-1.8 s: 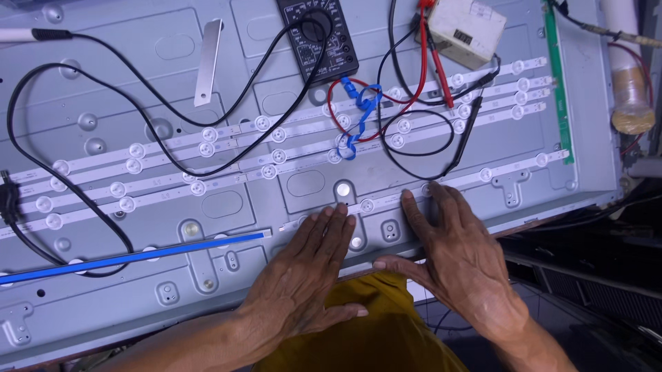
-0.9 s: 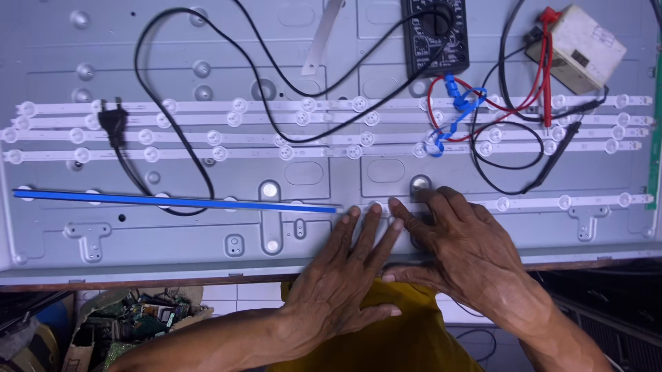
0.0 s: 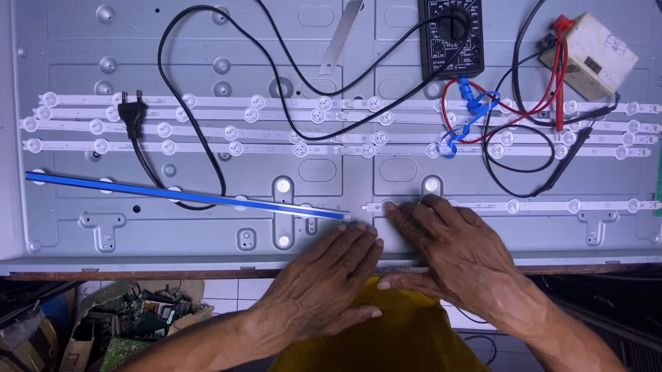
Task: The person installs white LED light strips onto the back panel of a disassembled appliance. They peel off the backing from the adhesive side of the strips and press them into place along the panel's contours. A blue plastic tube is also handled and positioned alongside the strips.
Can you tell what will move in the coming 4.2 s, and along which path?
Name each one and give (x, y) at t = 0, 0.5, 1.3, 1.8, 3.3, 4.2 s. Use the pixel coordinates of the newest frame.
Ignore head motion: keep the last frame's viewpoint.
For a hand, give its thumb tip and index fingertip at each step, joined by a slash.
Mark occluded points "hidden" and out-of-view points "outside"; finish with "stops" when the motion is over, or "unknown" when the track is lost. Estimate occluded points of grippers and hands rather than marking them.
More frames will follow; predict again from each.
white LED strip: (186, 196) (186, 196) (192, 200) (198, 196) (247, 157) (194, 138)
blue backing film: (186, 196) (186, 196) (192, 200) (195, 196) hidden (192, 137)
left hand: (384, 312)/(379, 243) (377, 286)/(364, 205) (378, 277)/(371, 208) (317, 210)/(311, 193) (365, 169)/(345, 160) (365, 176)/(339, 161)
right hand: (383, 288)/(389, 206) (368, 283)/(378, 205) (398, 269)/(403, 207) (351, 220)/(353, 202) (394, 175)/(385, 149) (429, 181)/(397, 172)

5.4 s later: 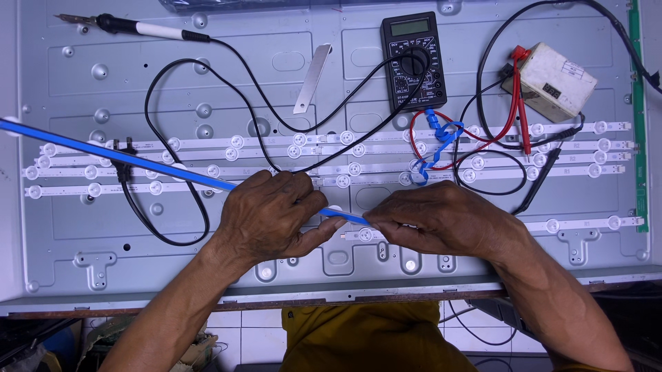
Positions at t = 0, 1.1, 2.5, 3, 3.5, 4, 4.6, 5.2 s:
white LED strip: (191, 177) (221, 188) (224, 176) (226, 177) (199, 224) (150, 231) (151, 209) (198, 200)
blue backing film: (189, 177) (219, 188) (222, 176) (223, 177) (196, 224) (148, 231) (149, 209) (194, 200)
black power cord with plug: (203, 64) (203, 64) (203, 64) (203, 64) (203, 64) (192, 64) (283, 73) (286, 82)
left hand: (344, 219)/(314, 209) (342, 213)/(331, 200) (360, 211)/(361, 206) (375, 220)/(357, 211) (354, 260)/(358, 243) (311, 266)/(314, 243) (328, 230)/(327, 224) (330, 192)/(332, 192)
right hand: (381, 226)/(367, 227) (384, 217)/(366, 204) (385, 214)/(371, 201) (384, 214)/(369, 202) (394, 230)/(372, 221) (215, 255)/(205, 223) (333, 95)/(312, 75) (364, 195)/(348, 184)

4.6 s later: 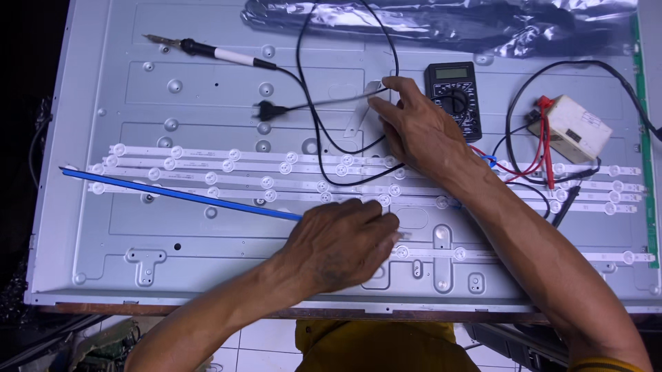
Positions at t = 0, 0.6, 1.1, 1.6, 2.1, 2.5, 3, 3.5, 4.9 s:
white LED strip: (236, 206) (273, 202) (282, 197) (284, 202) (281, 206) (283, 206) (300, 202) (380, 182) (542, 166)
blue backing film: (234, 206) (270, 202) (279, 197) (281, 202) (278, 206) (280, 206) (290, 205) (261, 216) (342, 187)
left hand: (393, 237)/(385, 233) (391, 204)/(389, 205) (395, 206)/(389, 215) (401, 206)/(404, 198) (406, 211)/(403, 209) (400, 209)/(397, 206) (364, 196)/(365, 195) (379, 199)/(362, 181) (372, 192)/(345, 193)
right hand: (389, 122)/(372, 104) (415, 211)/(400, 200) (416, 212)/(400, 202) (418, 212)/(405, 202) (410, 215)/(398, 204) (410, 213)/(398, 203) (434, 193)/(415, 184) (536, 162)/(515, 146) (557, 174)/(515, 150)

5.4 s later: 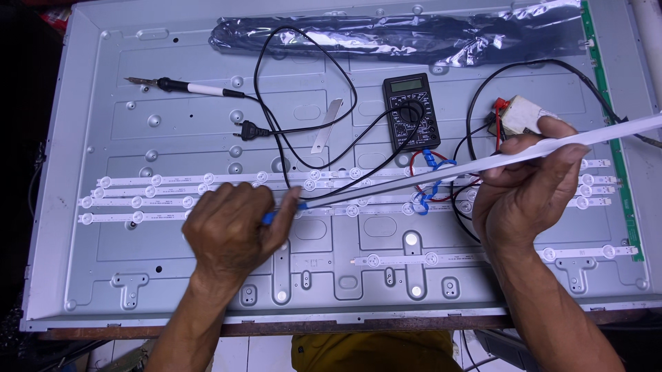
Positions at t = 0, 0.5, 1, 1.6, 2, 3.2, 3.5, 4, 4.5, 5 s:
white LED strip: (486, 163) (451, 189) (395, 253) (380, 213) (337, 203) (191, 263) (176, 271) (158, 285) (161, 289) (168, 284)
left hand: (294, 188)/(268, 222) (380, 354)/(390, 342) outside/(438, 365) (372, 233)/(390, 219) (326, 212)/(347, 194) (255, 268)/(265, 249) (269, 275)/(270, 256) (253, 281)/(251, 264) (254, 284)/(253, 266) (257, 280)/(255, 263)
right hand: (580, 156)/(546, 125) (465, 193)/(449, 179) (379, 267)/(378, 245) (385, 210)/(375, 196) (364, 212)/(353, 199) (299, 271)/(290, 255) (286, 280)/(280, 265) (272, 286)/(265, 271) stops

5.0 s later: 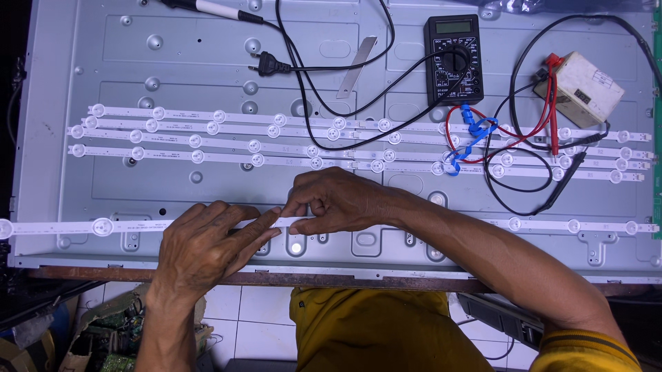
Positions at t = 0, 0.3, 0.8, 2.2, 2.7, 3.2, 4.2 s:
white LED strip: (181, 224) (184, 223) (187, 220) (194, 220) (195, 220) (188, 224) (192, 215)
left hand: (277, 228)/(277, 210) (273, 226)/(275, 219) (277, 222)/(276, 216) (274, 225)/(269, 215) (249, 222)/(248, 220) (239, 238)/(222, 224) (168, 240)/(113, 222)
right hand: (296, 234)/(283, 220) (295, 229)/(290, 220) (297, 227)/(298, 219) (289, 231)/(285, 219) (287, 237)/(283, 219) (263, 237)/(250, 221) (259, 233)/(241, 211)

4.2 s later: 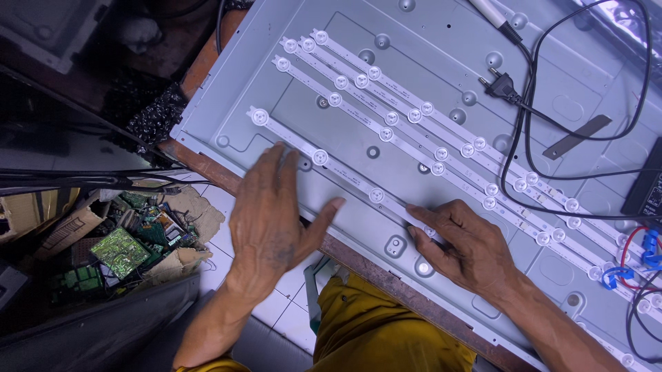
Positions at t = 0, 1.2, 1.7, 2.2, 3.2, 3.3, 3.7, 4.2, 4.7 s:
white LED strip: (358, 183) (353, 181) (350, 181) (350, 181) (355, 182) (356, 187) (358, 187) (356, 189) (373, 193)
left hand: (342, 199)/(294, 151) (249, 139)/(248, 116) (248, 142)/(252, 129) (248, 144)/(257, 129) (315, 144)/(262, 148) (326, 152)/(262, 154) (334, 164)/(269, 148) (328, 159)/(256, 160) (334, 158)/(258, 150)
right hand: (414, 237)/(412, 208) (343, 196)/(342, 171) (349, 195)/(342, 178) (349, 190)/(344, 177) (357, 195)/(357, 172) (360, 201)/(361, 176) (416, 232)/(403, 199) (493, 254)/(473, 245) (460, 254)/(442, 232)

